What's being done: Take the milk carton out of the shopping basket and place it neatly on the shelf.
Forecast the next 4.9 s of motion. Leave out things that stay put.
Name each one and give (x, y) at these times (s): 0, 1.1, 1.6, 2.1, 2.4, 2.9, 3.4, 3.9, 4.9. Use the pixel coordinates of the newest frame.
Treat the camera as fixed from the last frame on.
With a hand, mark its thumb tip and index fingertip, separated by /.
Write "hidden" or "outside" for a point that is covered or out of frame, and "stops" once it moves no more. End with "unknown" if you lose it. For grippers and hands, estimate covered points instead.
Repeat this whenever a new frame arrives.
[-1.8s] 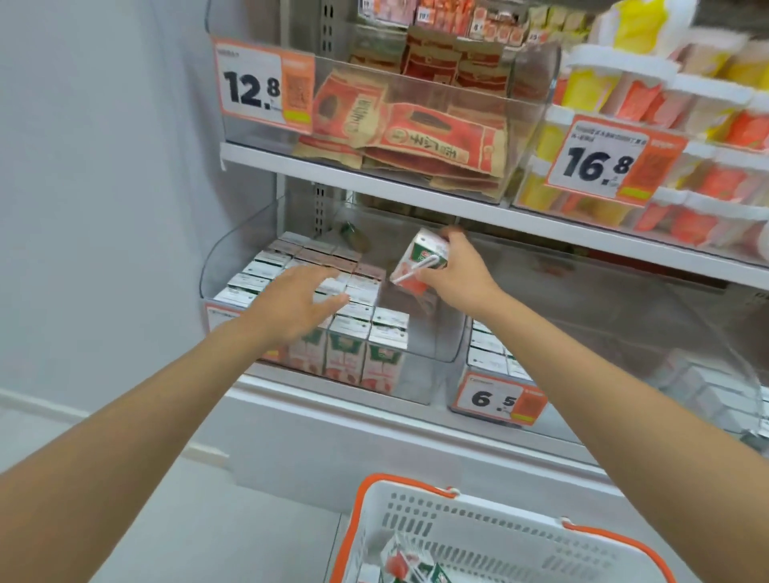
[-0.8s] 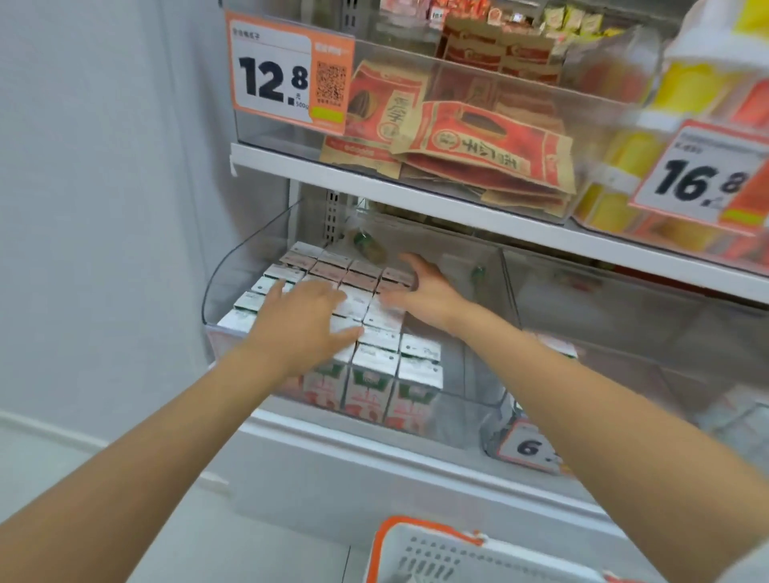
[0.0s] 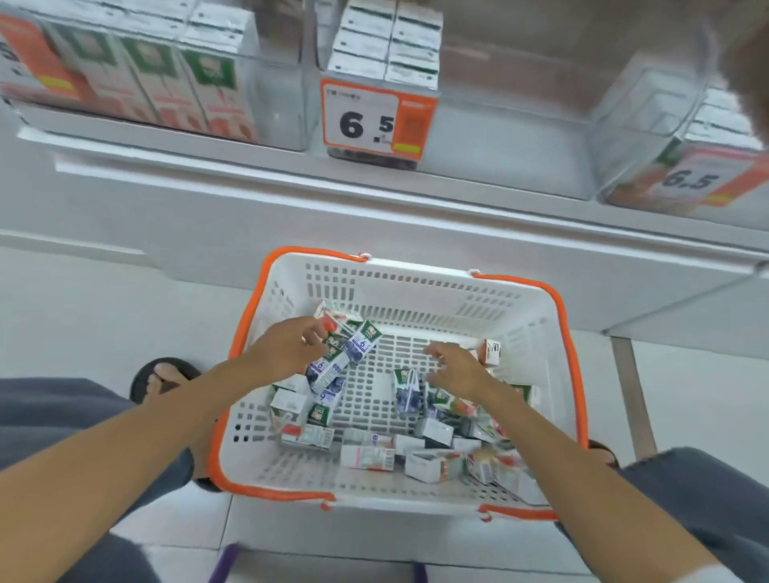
purple grape drink carton: hidden (322, 333) (326, 318) (377, 221) (416, 146) (502, 20) (460, 78) (463, 66) (466, 68)
purple grape drink carton: (362, 341) (360, 345) (392, 329) (411, 247) (461, 167) (488, 53) (456, 124) stops
purple grape drink carton: (327, 368) (327, 368) (327, 368) (327, 368) (327, 368) (327, 368) (327, 368) (327, 368) (340, 328)
left hand: (322, 350)/(324, 345) (332, 345)/(321, 332) (340, 323)/(327, 314) (419, 281)/(405, 245) (470, 211)/(424, 81) (407, 141)/(412, 55) (400, 133)/(411, 59) (372, 151)/(381, 105) (324, 334)/(316, 295)
right hand: (425, 378)/(424, 354) (364, 353)/(370, 344) (399, 327)/(397, 302) (411, 231)/(409, 185) (436, 164)/(426, 136) (467, 76)/(491, 23) (451, 103)/(442, 80) (460, 70)/(459, 39) (347, 326)/(354, 306)

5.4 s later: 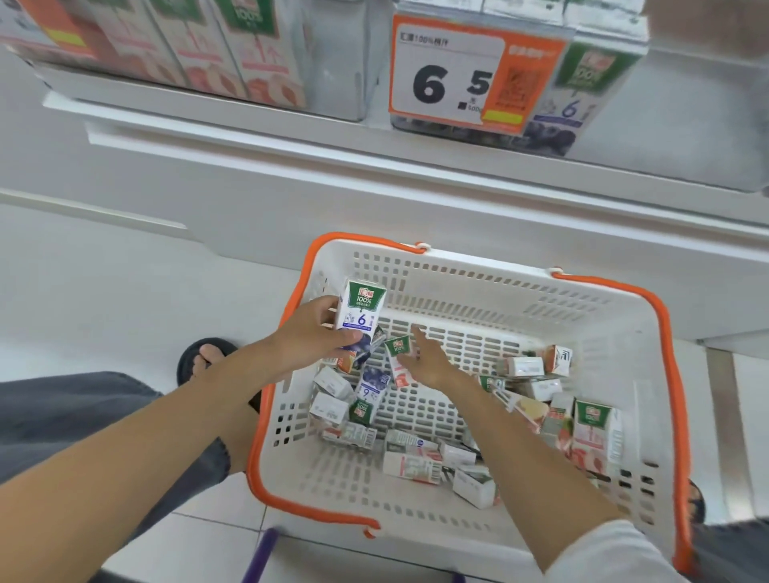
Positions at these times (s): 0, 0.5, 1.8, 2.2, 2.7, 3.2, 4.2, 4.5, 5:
purple grape drink carton: (358, 316) (376, 307) outside (82, 2) outside outside outside stops
pink peach drink carton: (401, 359) (448, 320) outside outside hidden hidden hidden hidden hidden
apple drink carton: (521, 409) (521, 409) (521, 409) (521, 409) (521, 409) (521, 409) (521, 409) (503, 404) (480, 380)
left hand: (360, 337)/(359, 313) (375, 331)/(375, 298) (106, 63)/outside (134, 81)/(102, 11) outside (512, 68)/outside (422, 360)/(425, 335) (418, 375)/(423, 354) (495, 379)/(475, 370)
right hand: (398, 356)/(412, 324) (444, 326)/(448, 295) outside outside outside outside (528, 405)/(528, 374) (513, 416)/(506, 385) (555, 422)/(553, 363)

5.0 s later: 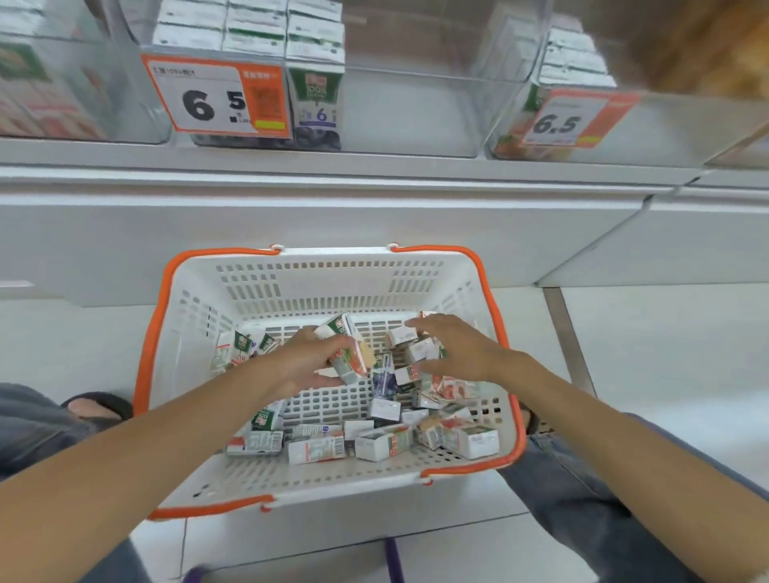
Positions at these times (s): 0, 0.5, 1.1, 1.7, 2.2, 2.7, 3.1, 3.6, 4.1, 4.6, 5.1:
apple drink carton: (346, 349) (320, 353) (194, 133) outside outside outside outside outside (632, 97) (633, 104) (633, 104)
pink peach drink carton: (452, 387) (381, 322) (226, 34) outside outside hidden hidden hidden hidden hidden hidden
apple drink carton: hidden (434, 381) (434, 381) (434, 381) (434, 381) (434, 381) (434, 381) (434, 381) (434, 381) (434, 381) (388, 356)
left hand: (357, 344)/(342, 342) (336, 333)/(327, 340) (213, 115)/(224, 109) outside outside outside (303, 14)/outside (575, 96)/outside (554, 106)/outside (376, 279)/(361, 254) (332, 337)/(319, 331)
right hand: (413, 365)/(406, 321) (373, 355)/(381, 284) (281, 95)/(287, 56) outside outside outside outside (671, 1)/outside (616, 99)/(605, 75) (428, 307)/(426, 292) (379, 380)/(387, 307)

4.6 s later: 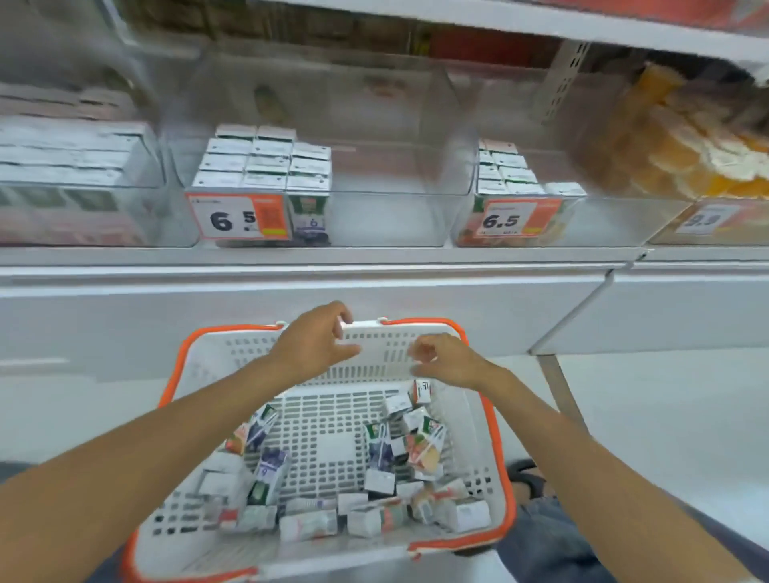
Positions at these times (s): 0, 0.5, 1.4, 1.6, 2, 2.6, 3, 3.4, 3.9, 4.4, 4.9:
apple drink carton: (427, 446) (378, 424) (298, 385) (293, 365) (334, 323) (560, 157) (596, 114) (535, 167) (542, 162) stops
apple drink carton: hidden hidden (330, 359) (317, 359) (368, 328) (578, 164) (578, 143) (545, 179) (553, 173) stops
left hand: (361, 350)/(348, 328) (324, 405)/(314, 400) (304, 365)/(309, 380) (319, 351)/(324, 356) (360, 303)/(374, 304) (556, 213)/(512, 102) (504, 221)/(494, 100) (497, 221)/(494, 100) (501, 223)/(493, 108) (345, 363)/(340, 334) (308, 424)/(301, 399)
right hand: (411, 375)/(411, 361) (371, 449)/(379, 377) (334, 376)/(330, 354) (322, 382)/(319, 349) (366, 313)/(362, 287) (556, 161)/(580, 130) (555, 153)/(584, 115) (539, 154)/(520, 167) (537, 158)/(556, 122) (416, 378)/(414, 353) (382, 411)/(386, 395)

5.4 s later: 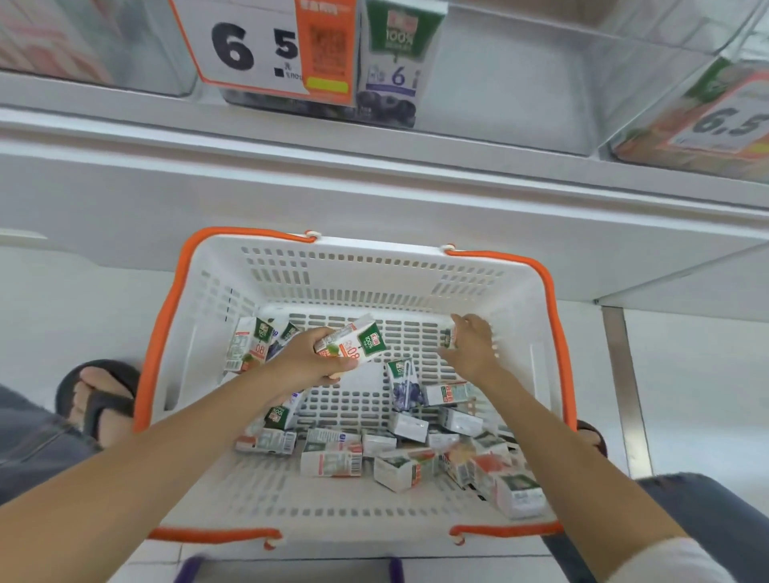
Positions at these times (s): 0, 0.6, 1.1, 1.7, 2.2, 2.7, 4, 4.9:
orange drink carton: (353, 344) (351, 300) (465, 208) outside outside outside hidden hidden
orange drink carton: (455, 337) (388, 289) (482, 255) outside outside outside hidden hidden
purple grape drink carton: (404, 385) (404, 385) (404, 385) (404, 385) (404, 385) (404, 385) (404, 385) (389, 379)
left hand: (356, 366)/(343, 341) (351, 300)/(358, 313) (483, 204)/(478, 210) outside outside outside outside (253, 364)/(252, 346)
right hand: (439, 351)/(453, 321) (392, 297)/(397, 285) (472, 283)/(542, 128) outside outside outside outside (386, 384)/(388, 354)

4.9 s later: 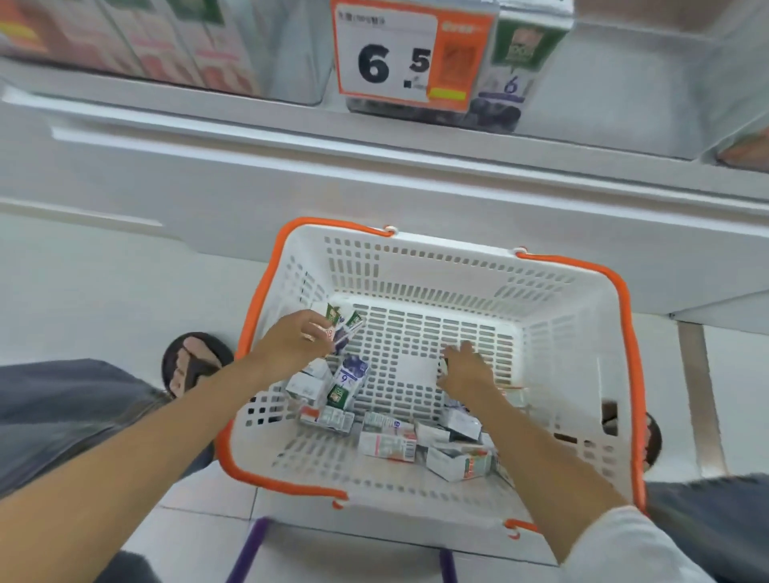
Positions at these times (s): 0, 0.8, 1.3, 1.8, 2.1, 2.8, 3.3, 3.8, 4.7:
purple grape drink carton: (448, 375) (333, 332) (338, 315) (396, 248) outside outside outside outside hidden
purple grape drink carton: (346, 382) (345, 383) (426, 296) (425, 267) outside (586, 65) stops
orange and green drink carton: hidden hidden hidden (314, 341) (314, 341) (314, 341) (314, 341) (314, 341) (300, 319)
left hand: (333, 346)/(332, 330) (341, 339)/(336, 315) (350, 317)/(343, 298) (460, 244)/(440, 207) outside (527, 33)/outside (532, 21)/outside (409, 163)/(411, 140) (321, 326)/(315, 274)
right hand: (446, 379)/(448, 350) (352, 377)/(364, 345) (425, 314)/(432, 284) (415, 289)/(454, 139) (582, 55)/outside outside/(580, 15) outside (509, 133)/(503, 118) (310, 312)/(306, 294)

